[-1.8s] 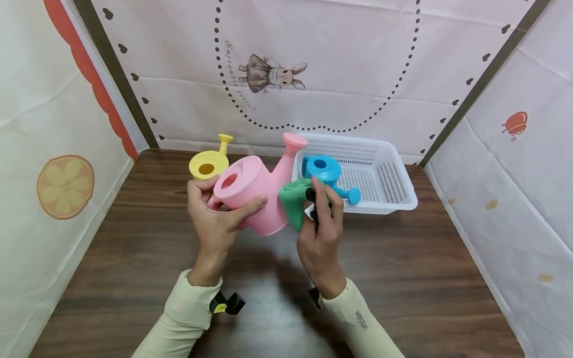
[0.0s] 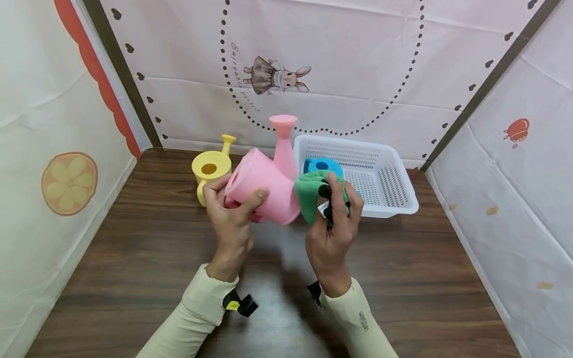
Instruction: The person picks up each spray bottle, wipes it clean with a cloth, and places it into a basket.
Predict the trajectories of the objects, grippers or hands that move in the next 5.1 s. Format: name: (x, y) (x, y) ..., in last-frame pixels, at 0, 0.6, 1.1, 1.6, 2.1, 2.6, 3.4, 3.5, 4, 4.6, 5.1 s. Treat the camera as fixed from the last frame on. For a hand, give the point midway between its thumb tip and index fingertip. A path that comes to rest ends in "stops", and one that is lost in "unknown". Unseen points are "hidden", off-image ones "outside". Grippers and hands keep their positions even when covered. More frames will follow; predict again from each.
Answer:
pink watering can: (265, 186) (259, 180) (256, 179) (258, 182) (259, 191) (267, 199) (276, 202) (274, 204) (260, 205) (255, 211) (254, 200)
green cleaning cloth: (316, 194) (289, 217) (306, 209) (300, 184) (292, 199) (307, 208) (310, 200) (308, 199) (305, 215) (291, 210) (280, 215)
left hand: (234, 180) (233, 166) (229, 163) (233, 177) (239, 180) (247, 200) (253, 191) (252, 192) (234, 190) (237, 181) (236, 183)
right hand: (315, 188) (289, 217) (301, 204) (288, 183) (283, 198) (299, 202) (306, 200) (305, 198) (300, 211) (284, 211) (271, 222)

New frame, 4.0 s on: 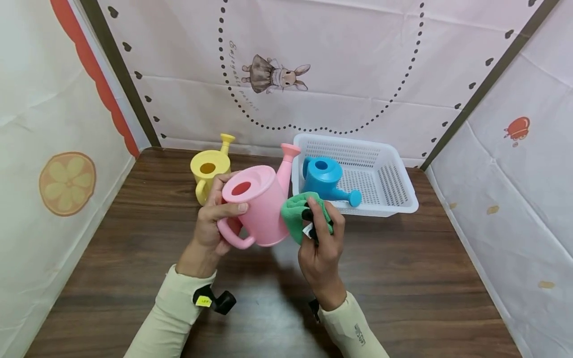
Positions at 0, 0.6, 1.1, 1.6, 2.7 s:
pink watering can: (259, 205) (254, 210) (252, 200) (247, 197) (244, 254)
green cleaning cloth: (304, 215) (289, 210) (279, 215) (272, 229) (318, 204)
left hand: (232, 189) (235, 181) (235, 182) (226, 181) (237, 235)
right hand: (299, 211) (283, 210) (270, 222) (252, 233) (310, 191)

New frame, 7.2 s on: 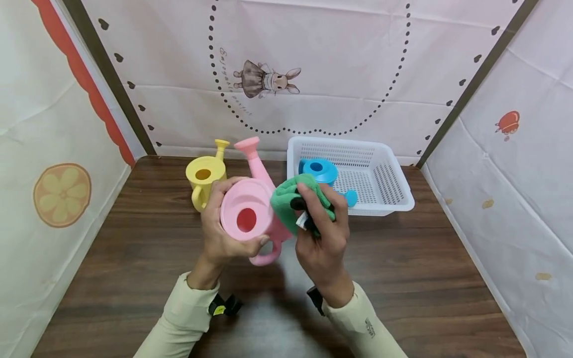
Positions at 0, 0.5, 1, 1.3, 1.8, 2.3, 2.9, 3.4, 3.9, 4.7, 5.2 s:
pink watering can: (254, 210) (260, 215) (260, 220) (273, 228) (274, 213) (309, 183) (332, 164) (329, 175) (328, 169) (316, 171) (316, 171)
yellow watering can: (207, 177) (207, 177) (207, 177) (207, 177) (207, 177) (207, 177) (207, 177) (207, 177) (207, 177) (211, 190) (263, 207)
green cleaning cloth: (297, 202) (311, 212) (307, 211) (300, 201) (291, 229) (374, 211) (393, 220) (388, 227) (377, 226) (340, 234) (317, 206)
left hand: (247, 206) (250, 215) (254, 220) (269, 228) (271, 222) (291, 172) (309, 159) (312, 171) (314, 169) (198, 174) (232, 198)
right hand: (289, 195) (302, 202) (297, 199) (280, 208) (268, 239) (362, 210) (380, 216) (378, 220) (368, 221) (332, 227) (317, 200)

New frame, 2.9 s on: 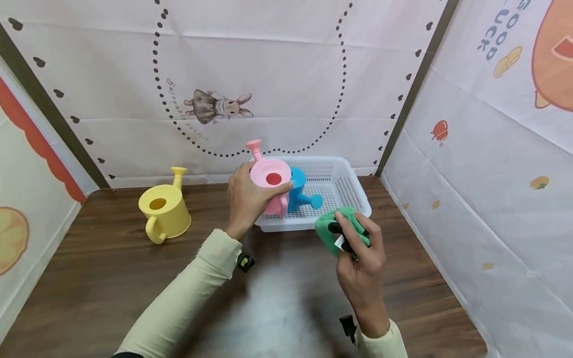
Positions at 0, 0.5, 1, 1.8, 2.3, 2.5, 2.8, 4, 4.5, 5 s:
pink watering can: (271, 182) (278, 192) (278, 186) (266, 189) stops
yellow watering can: (166, 211) (166, 211) (166, 211) (164, 217) (204, 231) hidden hidden (184, 232) (197, 241) (204, 243)
green cleaning cloth: (339, 230) (337, 237) (329, 237) (293, 249) (264, 224) (265, 216) (260, 233) (257, 238) (233, 234) (248, 230)
left hand: (264, 177) (271, 188) (274, 186) (154, 202) (180, 224) unknown
right hand: (328, 227) (328, 231) (321, 232) (285, 243) (264, 218) (260, 212) (251, 224) (251, 231) (211, 245) (229, 237)

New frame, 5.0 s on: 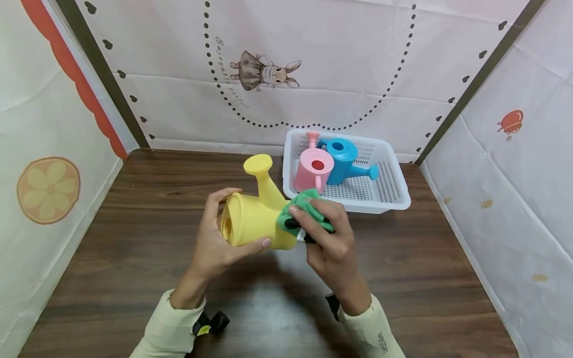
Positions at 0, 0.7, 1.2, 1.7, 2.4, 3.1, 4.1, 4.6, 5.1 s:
yellow watering can: (258, 221) (253, 224) (256, 232) (256, 231) (247, 222) (240, 213) (257, 212) (253, 216) (251, 212)
green cleaning cloth: (302, 212) (299, 214) (297, 213) (289, 211) (297, 218) (299, 220) (293, 200) stops
left hand: (244, 215) (240, 214) (239, 222) (245, 221) (238, 215) (230, 207) (249, 205) (237, 206) (236, 207)
right hand: (282, 218) (281, 217) (278, 218) (275, 218) (285, 219) (286, 218) (282, 204) (282, 201) (281, 199)

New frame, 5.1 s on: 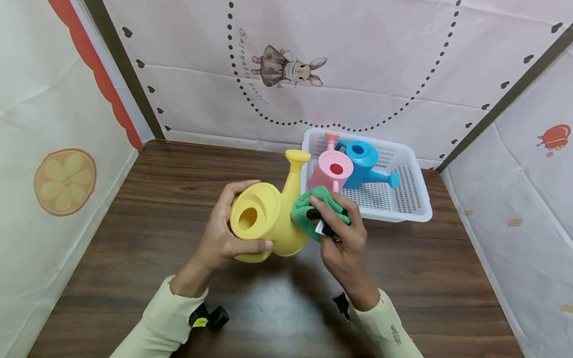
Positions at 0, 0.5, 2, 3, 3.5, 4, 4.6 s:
yellow watering can: (269, 220) (271, 216) (282, 201) (279, 202) (266, 191) (261, 188) (268, 192)
green cleaning cloth: (317, 212) (307, 195) (320, 185) (317, 181) (315, 197) stops
left hand: (254, 213) (258, 206) (258, 189) (264, 193) (252, 183) stops
right hand: (302, 209) (295, 197) (310, 183) (310, 188) (307, 197) (301, 204) (302, 205)

